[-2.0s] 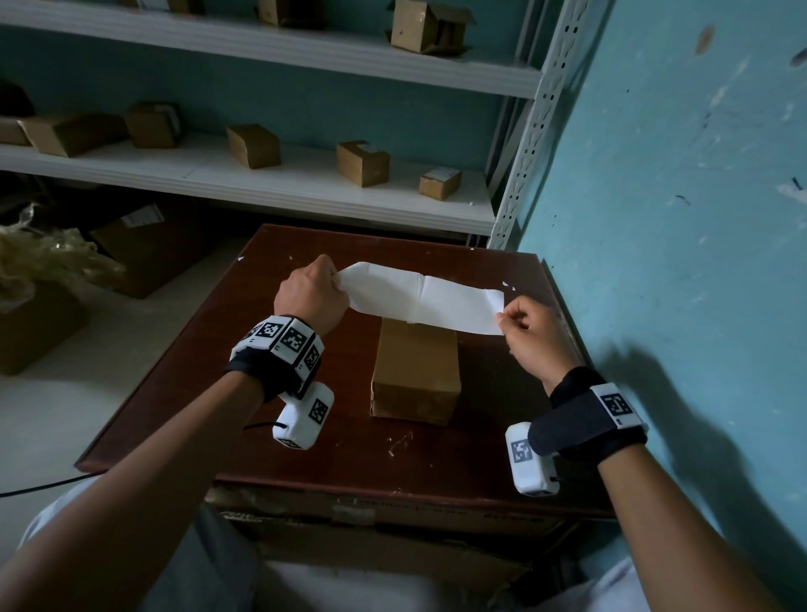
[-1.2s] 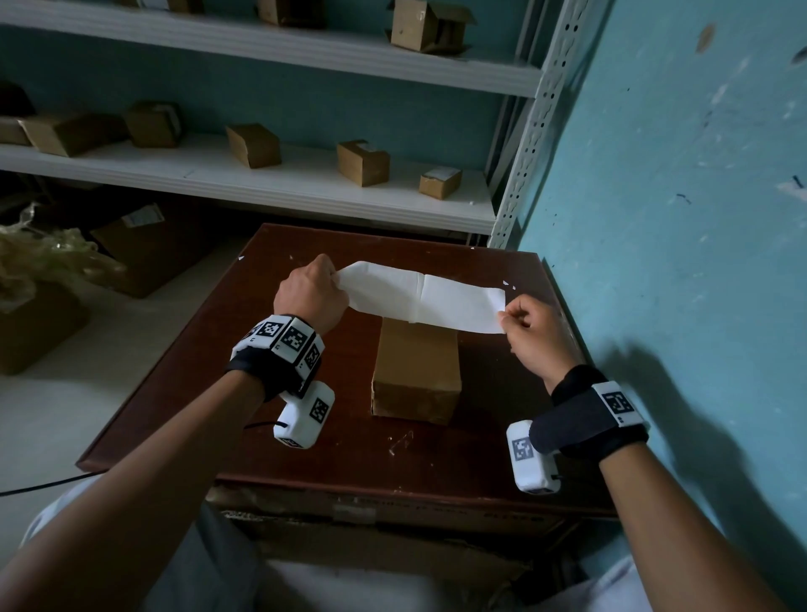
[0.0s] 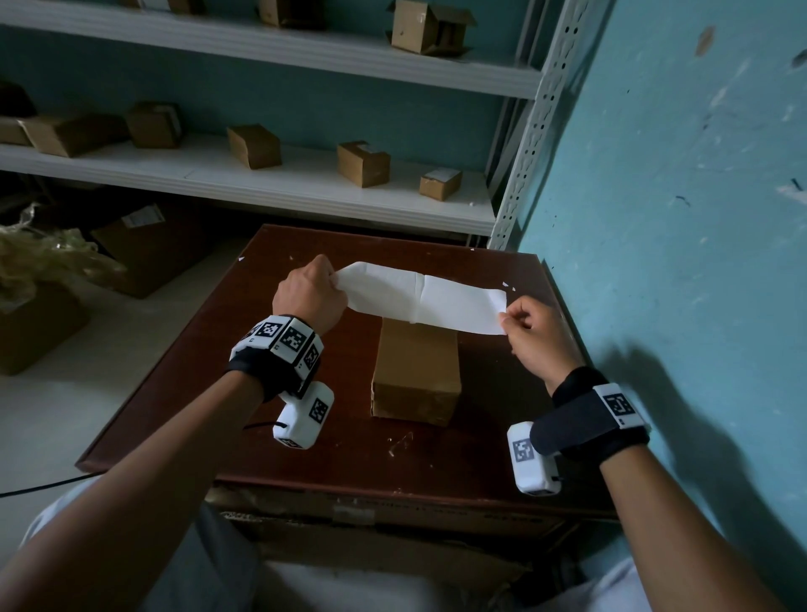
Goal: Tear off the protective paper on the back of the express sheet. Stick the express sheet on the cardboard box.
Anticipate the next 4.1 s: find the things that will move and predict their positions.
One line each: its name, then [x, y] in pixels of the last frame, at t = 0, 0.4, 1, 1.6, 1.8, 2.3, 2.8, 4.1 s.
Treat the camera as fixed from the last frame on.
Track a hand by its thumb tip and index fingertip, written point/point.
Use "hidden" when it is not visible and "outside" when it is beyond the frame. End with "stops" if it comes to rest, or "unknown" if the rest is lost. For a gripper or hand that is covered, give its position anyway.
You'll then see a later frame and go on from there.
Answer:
white printed express label: [463, 305] [463, 305] [463, 306] [463, 306] [463, 306] [462, 305] [461, 306] [495, 305]
white protective backing paper: [381, 290] [381, 290] [380, 289] [379, 289] [379, 290] [377, 289] [375, 288] [283, 251]
left hand: [327, 276]/[328, 278] [326, 275]/[328, 277] [326, 278]/[327, 278] [326, 276]/[327, 279] [326, 276]/[326, 278] [325, 276]/[325, 278] [324, 277]/[323, 276] [276, 265]/[273, 250]

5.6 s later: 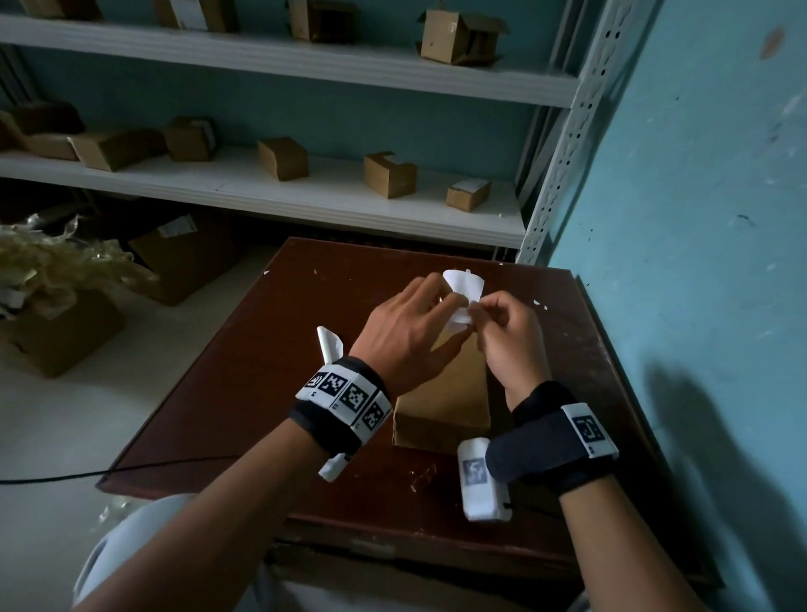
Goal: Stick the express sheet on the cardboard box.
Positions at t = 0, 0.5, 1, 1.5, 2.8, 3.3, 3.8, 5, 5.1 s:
white printed express label: [463, 291] [468, 294] [467, 295] [457, 264] [450, 323] [450, 334] [452, 341] [451, 357] [450, 358]
left hand: [465, 336]/[460, 306] [452, 316]/[454, 308] [453, 311]/[455, 310] [439, 283]/[431, 281] [435, 329]/[424, 303] [434, 349]/[427, 310] [427, 352]/[429, 317] [433, 365]/[436, 328] [433, 365]/[436, 328]
right hand: [471, 302]/[466, 310] [476, 297]/[470, 305] [472, 301]/[466, 311] [462, 285]/[455, 310] [497, 322]/[482, 331] [477, 354]/[470, 336] [466, 367]/[473, 325] stops

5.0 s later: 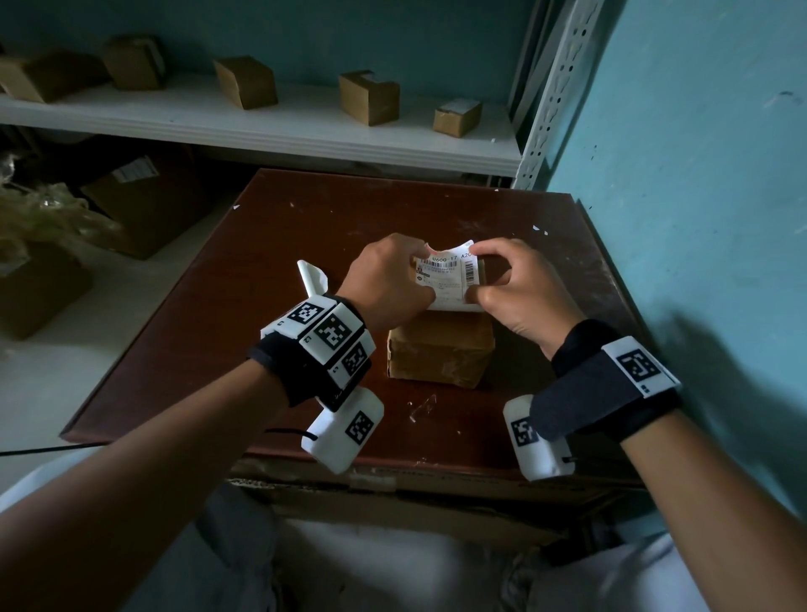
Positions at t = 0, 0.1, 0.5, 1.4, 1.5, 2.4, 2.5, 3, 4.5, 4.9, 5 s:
left hand: [430, 286]/[431, 245] [430, 286]/[431, 245] [427, 287]/[428, 245] [433, 288]/[430, 248] [432, 289]/[430, 247] [432, 294]/[439, 275] [433, 295]/[441, 284] [432, 293]/[434, 265] [430, 307]/[426, 260] [448, 305]/[442, 260] [448, 302]/[441, 256]
right hand: [466, 292]/[470, 248] [467, 290]/[469, 247] [464, 292]/[468, 250] [466, 293]/[469, 252] [464, 293]/[468, 253] [465, 294]/[458, 274] [466, 293]/[459, 284] [468, 292]/[457, 264] [465, 310]/[467, 258] [454, 307]/[451, 255] [451, 306]/[454, 251]

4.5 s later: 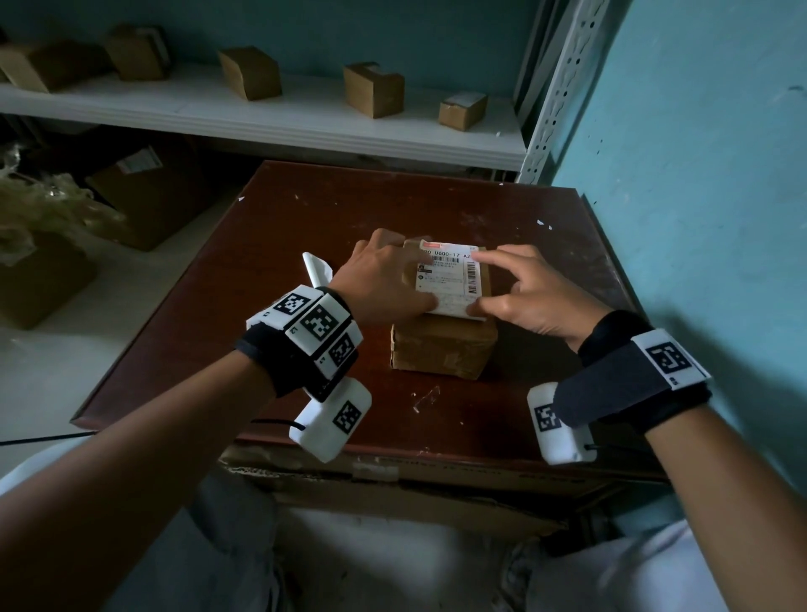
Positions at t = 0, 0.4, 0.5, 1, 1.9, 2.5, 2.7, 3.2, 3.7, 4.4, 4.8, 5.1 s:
white printed express label: [450, 279] [452, 279] [452, 278] [448, 282] [454, 267] [455, 259] [461, 256] [465, 254] stops
left hand: [435, 300]/[431, 253] [453, 297]/[447, 253] [453, 295]/[447, 249] [423, 306]/[422, 252] [437, 306]/[437, 259] [433, 316]/[428, 235] [432, 302]/[427, 235] [403, 243]/[414, 238] [414, 246]/[421, 249] [414, 256]/[421, 249] stops
right hand: [470, 303]/[472, 251] [459, 300]/[456, 248] [456, 299]/[459, 244] [464, 317]/[468, 251] [441, 300]/[430, 262] [419, 290]/[417, 248] [420, 291]/[416, 244] [415, 286]/[418, 242] [407, 280]/[413, 237] [396, 279]/[410, 233] [390, 283]/[412, 231] [393, 280]/[416, 229]

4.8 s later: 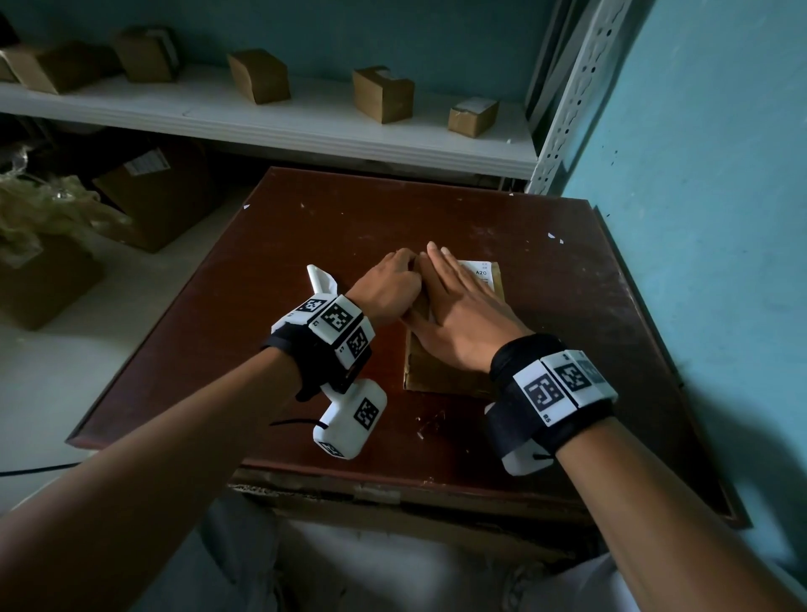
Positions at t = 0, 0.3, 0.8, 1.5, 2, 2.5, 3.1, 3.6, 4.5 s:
white printed express label: [477, 274] [479, 272] [481, 270] [438, 293] [438, 292] [440, 292] [445, 295] [451, 297] [453, 301]
right hand: [397, 305]/[420, 249] [399, 302]/[424, 246] [404, 297]/[430, 245] [407, 298]/[435, 242] [406, 296]/[437, 242] [407, 293]/[442, 239] [411, 295]/[450, 239] [425, 290]/[461, 242] [445, 295]/[467, 250]

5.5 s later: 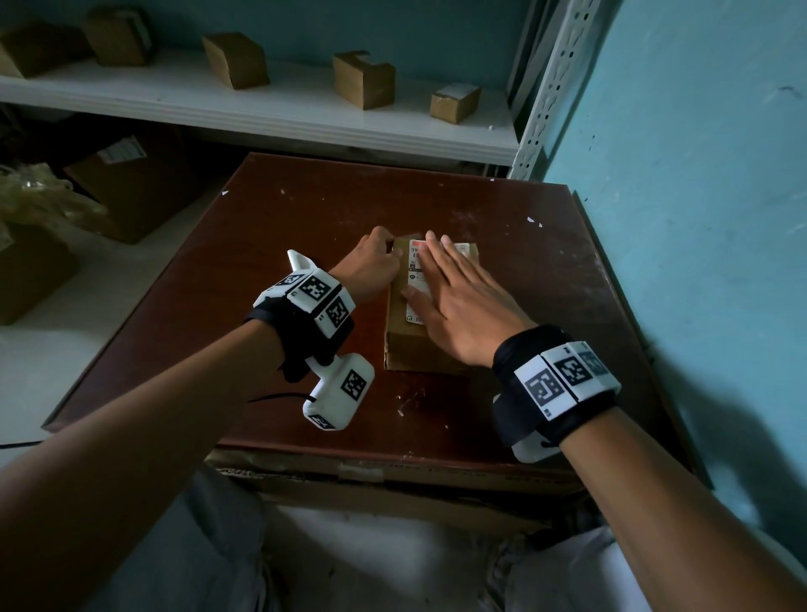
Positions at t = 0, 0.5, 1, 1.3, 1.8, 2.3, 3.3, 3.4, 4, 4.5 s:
white printed express label: [421, 276] [455, 255] [455, 257] [455, 257] [455, 257] [455, 255] [417, 280] [419, 279] [427, 282] [426, 284]
right hand: [408, 286]/[422, 241] [394, 292]/[413, 241] [381, 290]/[401, 238] [379, 286]/[397, 235] [380, 284]/[397, 232] [383, 279]/[400, 230] [408, 270]/[420, 231] [412, 270]/[423, 231] [430, 267]/[443, 232] [431, 270]/[443, 233]

